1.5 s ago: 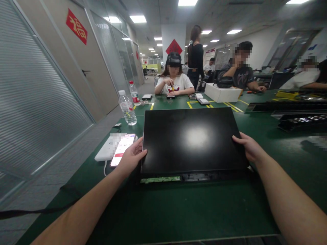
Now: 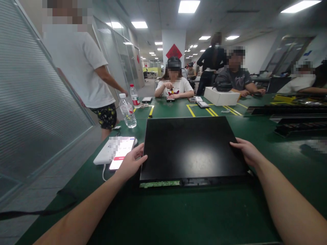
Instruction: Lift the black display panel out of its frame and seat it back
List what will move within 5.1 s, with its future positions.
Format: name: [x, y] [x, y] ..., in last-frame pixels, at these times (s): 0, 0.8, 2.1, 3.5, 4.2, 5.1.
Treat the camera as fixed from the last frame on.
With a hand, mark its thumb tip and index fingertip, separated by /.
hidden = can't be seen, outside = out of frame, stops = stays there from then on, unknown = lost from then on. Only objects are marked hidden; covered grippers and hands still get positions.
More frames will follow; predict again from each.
black display panel: [190, 146] [187, 147] [185, 152] [185, 151] [185, 149] [186, 151]

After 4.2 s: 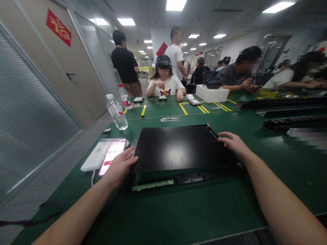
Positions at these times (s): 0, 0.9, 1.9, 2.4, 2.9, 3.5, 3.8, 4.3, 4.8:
left hand: [140, 159]/[137, 147] [143, 159]/[140, 150] [143, 158]/[140, 149] [142, 157]/[140, 148] [142, 158]/[139, 149] [142, 161]/[141, 153] stops
right hand: [218, 139]/[217, 136] [218, 140]/[217, 139] [223, 140]/[220, 139] [220, 143]/[217, 143] [224, 147]/[217, 142] stops

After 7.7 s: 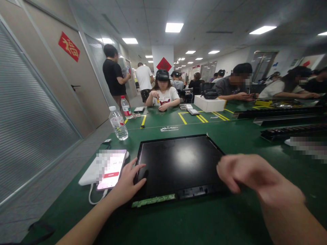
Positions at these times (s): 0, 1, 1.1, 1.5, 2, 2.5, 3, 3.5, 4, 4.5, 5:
left hand: [143, 178]/[145, 167] [141, 195]/[150, 180] [140, 195]/[150, 179] [140, 194]/[152, 183] [141, 193]/[152, 182] [140, 173]/[138, 160] [136, 173]/[140, 161] [135, 172]/[138, 161] [137, 168]/[136, 159] [140, 169]/[137, 159] [142, 172]/[139, 159]
right hand: [276, 234]/[236, 195] [225, 157]/[218, 153] [224, 156]/[218, 153] [226, 158]/[219, 154] stops

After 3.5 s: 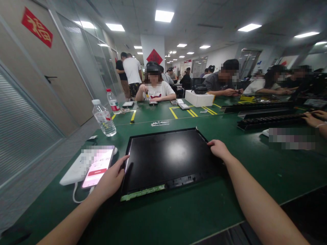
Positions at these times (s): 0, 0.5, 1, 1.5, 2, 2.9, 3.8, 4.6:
left hand: [123, 168]/[128, 156] [126, 163]/[125, 154] [129, 164]/[126, 155] [131, 167]/[128, 155] [134, 166]/[131, 154] [134, 164]/[129, 152] [132, 162]/[129, 145] [125, 160]/[123, 147]
right hand: [212, 149]/[206, 146] [213, 149]/[207, 146] [213, 150]/[206, 146] [213, 149]/[207, 146] [214, 149]/[206, 146] [211, 148]/[207, 146] [208, 144]/[206, 144] [209, 141]/[206, 139]

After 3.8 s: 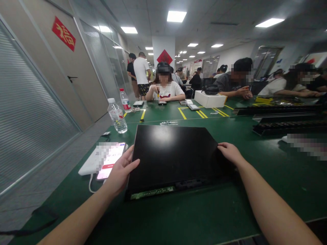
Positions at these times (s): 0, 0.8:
left hand: [143, 159]/[140, 143] [136, 156]/[133, 144]

